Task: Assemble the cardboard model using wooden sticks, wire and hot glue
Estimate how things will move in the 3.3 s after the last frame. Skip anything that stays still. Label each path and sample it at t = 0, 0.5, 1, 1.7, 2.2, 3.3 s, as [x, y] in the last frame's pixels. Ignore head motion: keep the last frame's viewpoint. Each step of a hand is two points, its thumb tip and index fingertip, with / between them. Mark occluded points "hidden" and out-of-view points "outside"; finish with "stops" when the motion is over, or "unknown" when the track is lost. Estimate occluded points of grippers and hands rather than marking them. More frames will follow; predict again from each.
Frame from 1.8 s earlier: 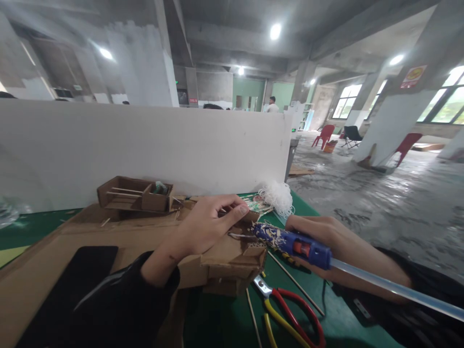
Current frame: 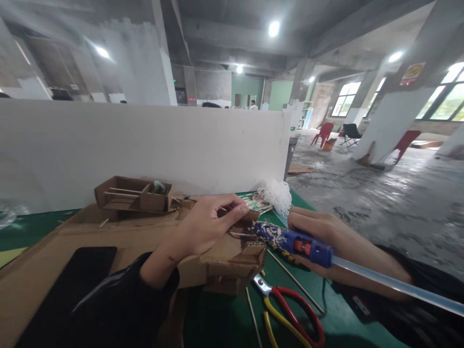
blue hot glue gun: [297, 246] [300, 246] [304, 247] [308, 248] [310, 248] [313, 246]
right hand: [291, 247]/[288, 244] [292, 245]/[291, 244] [306, 249]/[305, 250] [315, 252]/[319, 254] [317, 251]/[320, 254] [316, 249]/[321, 250]

